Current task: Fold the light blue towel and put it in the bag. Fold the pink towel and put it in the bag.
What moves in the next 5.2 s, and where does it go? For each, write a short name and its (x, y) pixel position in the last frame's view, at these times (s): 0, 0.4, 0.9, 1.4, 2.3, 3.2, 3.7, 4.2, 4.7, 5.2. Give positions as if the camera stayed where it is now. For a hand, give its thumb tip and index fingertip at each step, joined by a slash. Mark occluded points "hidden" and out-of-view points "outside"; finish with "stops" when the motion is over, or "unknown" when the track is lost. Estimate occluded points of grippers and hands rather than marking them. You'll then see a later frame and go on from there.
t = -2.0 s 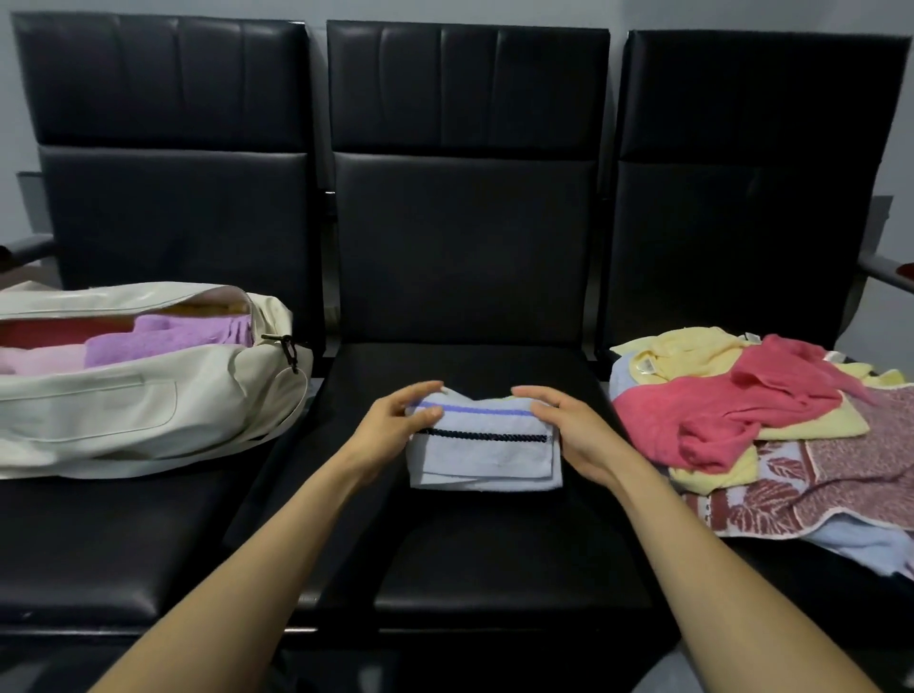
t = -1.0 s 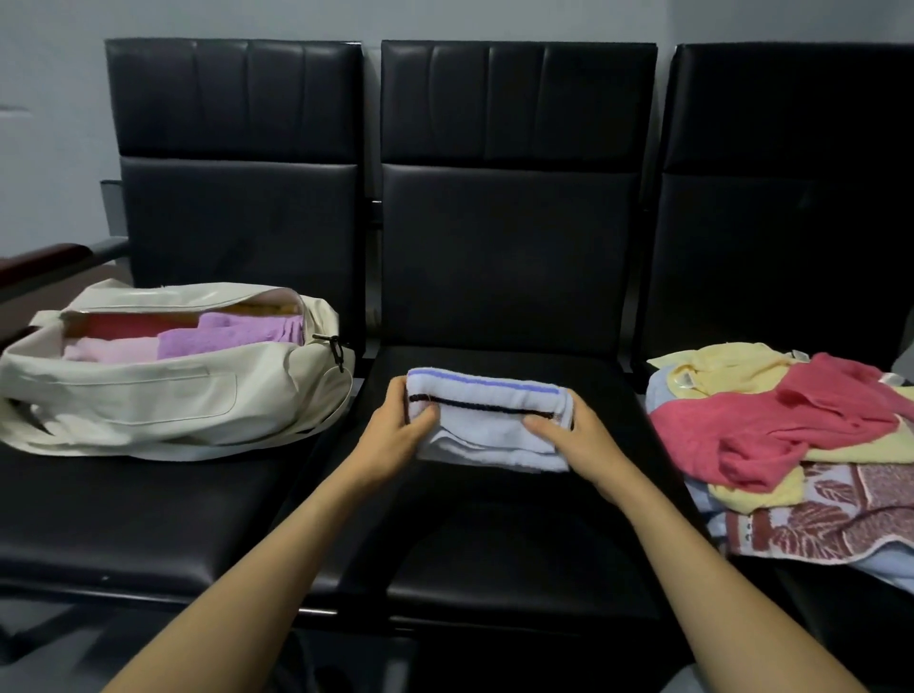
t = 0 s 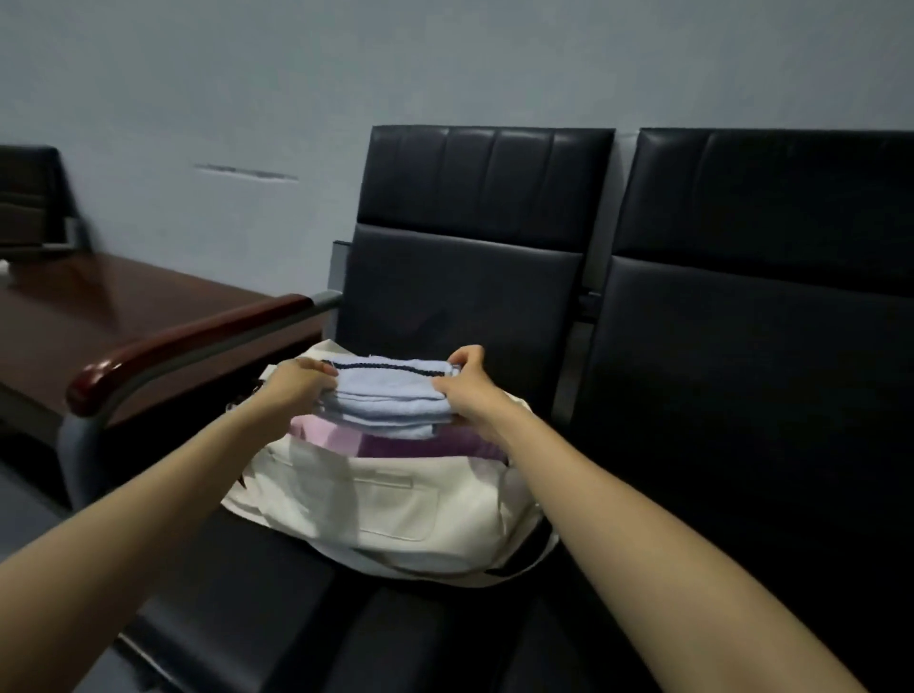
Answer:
light blue striped towel: (386, 394) (343, 401) (361, 374) (355, 380) stops
left hand: (333, 385)/(341, 380) (299, 394)/(299, 394) (311, 359)/(309, 356) (336, 403)/(326, 377) (627, 529)/(634, 517) outside outside (673, 635)/(617, 593) outside (673, 592)/(681, 581)
right hand: (441, 378)/(451, 365) (380, 386)/(376, 388) (389, 372)/(388, 347) (376, 399)/(380, 397) (795, 574)/(779, 531) outside outside outside outside outside/(900, 620)

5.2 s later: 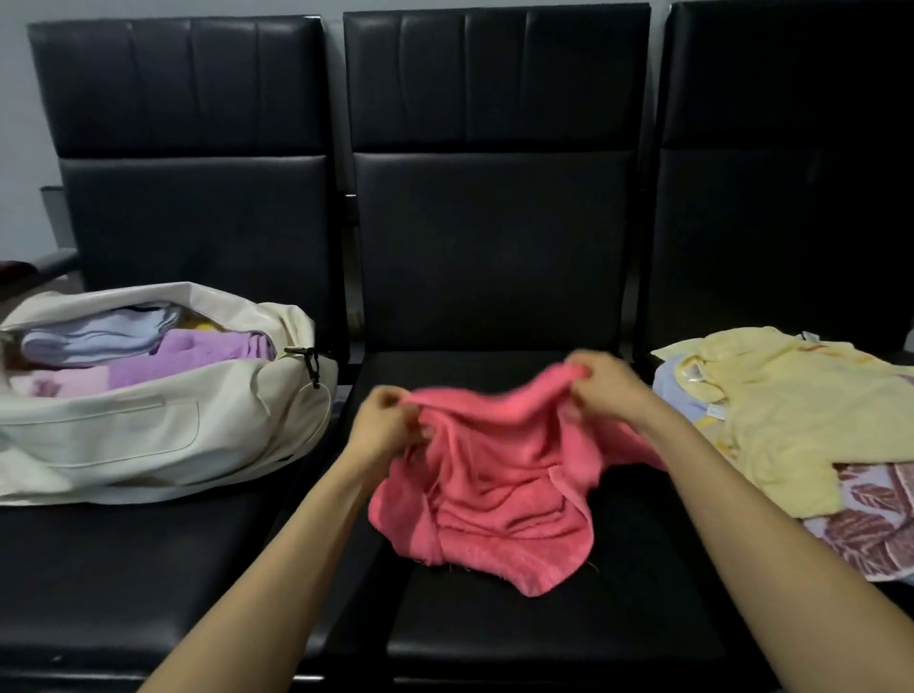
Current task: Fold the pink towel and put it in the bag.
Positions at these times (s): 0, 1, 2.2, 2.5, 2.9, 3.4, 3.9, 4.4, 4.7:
pink towel: (493, 479) (492, 460) (502, 429) (498, 445) (497, 440) (496, 486) (509, 481) (521, 487) (567, 462)
left hand: (417, 414)/(418, 403) (329, 478)/(323, 452) (402, 474)/(409, 451) (379, 448)/(387, 441) (398, 457)/(386, 460) (403, 452)/(377, 483) (408, 446)/(394, 453) (371, 393)/(385, 375) (344, 280)/(342, 232)
right hand: (575, 385)/(554, 377) (618, 473)/(621, 444) (563, 498)/(540, 475) (572, 464)/(569, 469) (592, 467)/(575, 455) (558, 487)/(606, 508) (623, 493)/(633, 493) (669, 414)/(656, 388) (765, 295)/(755, 247)

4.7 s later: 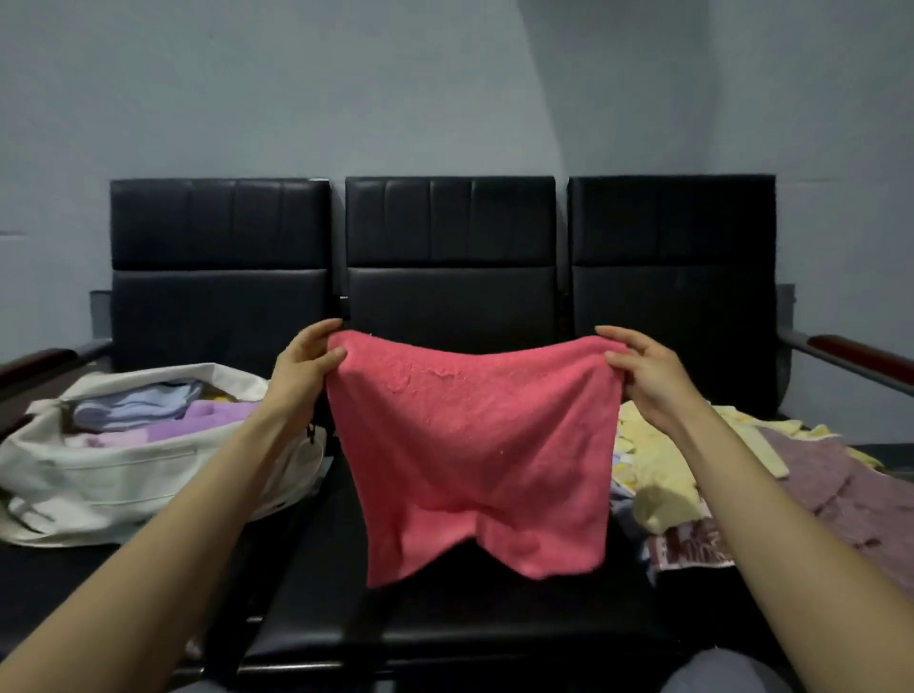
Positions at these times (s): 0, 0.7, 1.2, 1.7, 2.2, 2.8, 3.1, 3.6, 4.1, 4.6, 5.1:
pink towel: (478, 450) (466, 451) (479, 443) (465, 472) (472, 433) (465, 456) (464, 499) (466, 494) (464, 472) (459, 416) (446, 461)
left hand: (346, 352)/(346, 322) (330, 337)/(349, 315) (317, 326)/(344, 303) (325, 378)/(355, 363) (306, 285)/(307, 255) (304, 259)/(287, 249) (357, 357)/(340, 346) (362, 416)/(358, 404) (351, 357)/(344, 340) (283, 245)/(270, 222) (304, 307)/(300, 286)
right hand: (603, 357)/(593, 330) (616, 299)/(606, 273) (613, 311)/(600, 275) (604, 337)/(581, 317) (624, 284)/(630, 260) (611, 256)/(618, 241) (562, 371)/(559, 357) (573, 415)/(563, 398) (574, 354)/(573, 333) (626, 257)/(604, 252) (571, 303)/(564, 300)

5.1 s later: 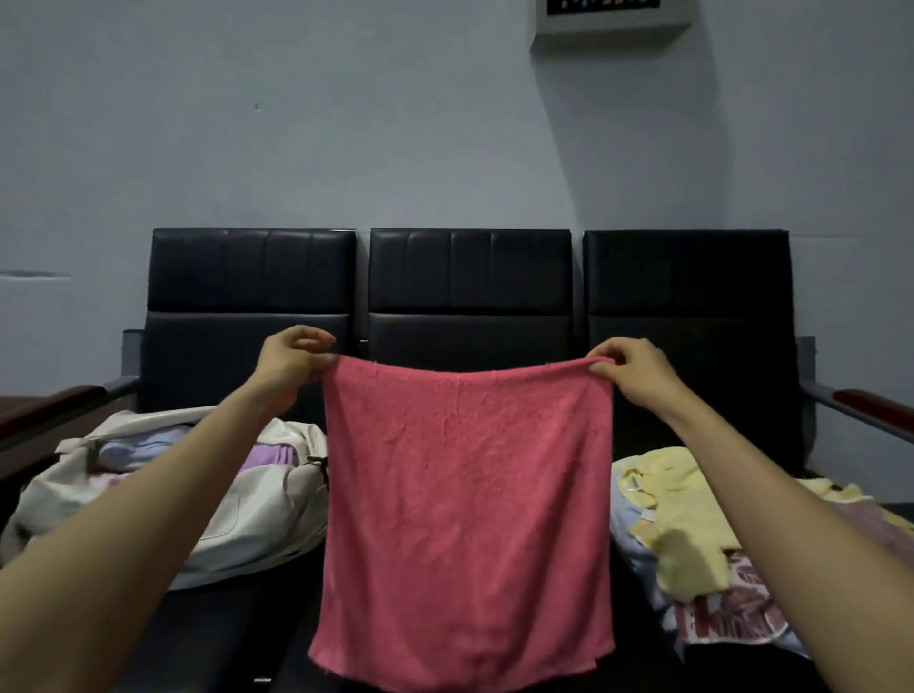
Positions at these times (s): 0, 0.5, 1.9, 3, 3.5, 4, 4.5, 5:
pink towel: (467, 522) (483, 435) (475, 586) (473, 583) (529, 593) (532, 584) (534, 586) (511, 588)
left hand: (334, 363)/(332, 344) (365, 369)/(367, 350) (335, 615)/(369, 618) (409, 517)/(406, 480) (550, 555)/(550, 514) (467, 551)/(462, 545) (510, 554)/(496, 556) (474, 556)/(447, 547)
right hand: (590, 365)/(583, 361) (609, 340)/(600, 338) (611, 629)/(609, 613) (486, 617)/(450, 587) (569, 560)/(556, 564) (567, 545)/(569, 520) (568, 547)/(569, 537) (533, 589)/(556, 578)

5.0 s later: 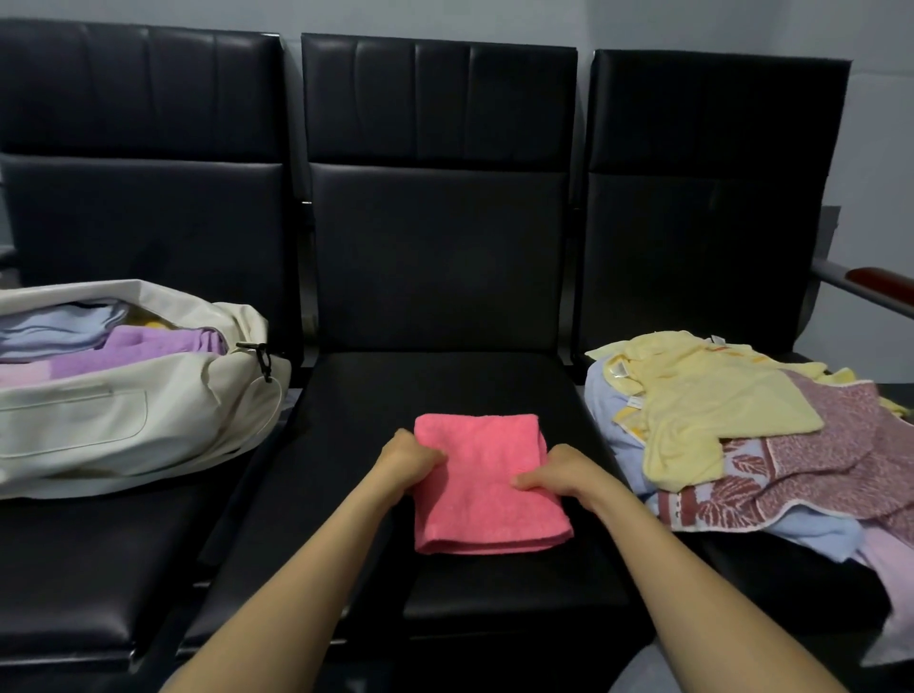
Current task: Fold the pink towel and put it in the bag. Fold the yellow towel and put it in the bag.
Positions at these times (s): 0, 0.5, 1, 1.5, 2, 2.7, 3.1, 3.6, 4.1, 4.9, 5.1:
pink towel: (486, 481) (483, 442) (462, 420) (441, 445) (370, 400) (56, 329) (32, 325) (27, 335) (44, 335) stops
pale yellow towel: (703, 399) (703, 399) (703, 399) (703, 399) (703, 399) (703, 399) (703, 399) (703, 399) (703, 399) (703, 399) (667, 418)
left hand: (443, 451)/(414, 440) (431, 446)/(437, 400) (402, 440)/(408, 392) (389, 423)/(384, 435) (318, 407)/(312, 378) outside outside (16, 365)/(11, 352) (154, 334)/(170, 321) (674, 433)/(650, 415) (687, 423)/(659, 428)
right hand: (509, 483)/(535, 469) (520, 434)/(517, 390) (510, 427)/(506, 397) (487, 411)/(490, 429) (414, 411)/(419, 383) (107, 308)/(137, 302) (77, 316)/(121, 292) (110, 349)/(77, 354) (275, 320)/(262, 306) (739, 425)/(729, 395) (745, 401)/(728, 369)

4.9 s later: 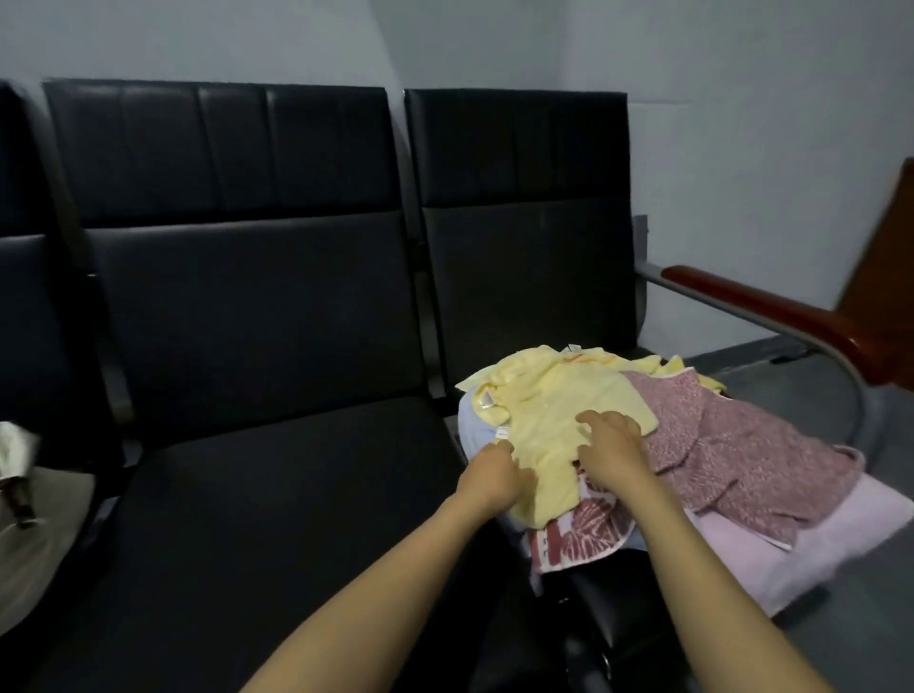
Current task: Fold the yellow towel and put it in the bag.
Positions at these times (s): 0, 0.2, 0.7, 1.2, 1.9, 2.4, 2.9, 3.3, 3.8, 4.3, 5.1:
pale yellow towel: (557, 417) (557, 417) (517, 419) (356, 552) (327, 568) (381, 553) (300, 567) (235, 590) (266, 573) (253, 629) (297, 627)
left hand: (532, 468)/(511, 450) (547, 450)/(525, 459) (475, 393)/(476, 415) (237, 555)/(205, 611) (263, 531)/(259, 546) (286, 557)/(282, 551) (181, 574)/(177, 568) (178, 570)/(158, 569) (169, 534)/(158, 541) (182, 613)/(157, 629) (195, 564)/(168, 608)
right hand: (588, 445)/(577, 414) (593, 416)/(576, 386) (547, 450)/(528, 430) (359, 560)/(347, 560) (349, 560)/(340, 526) (446, 522)/(454, 518) (330, 549)/(313, 530) (307, 535)/(304, 538) (369, 513)/(354, 492) (329, 531)/(340, 553) (428, 530)/(428, 517)

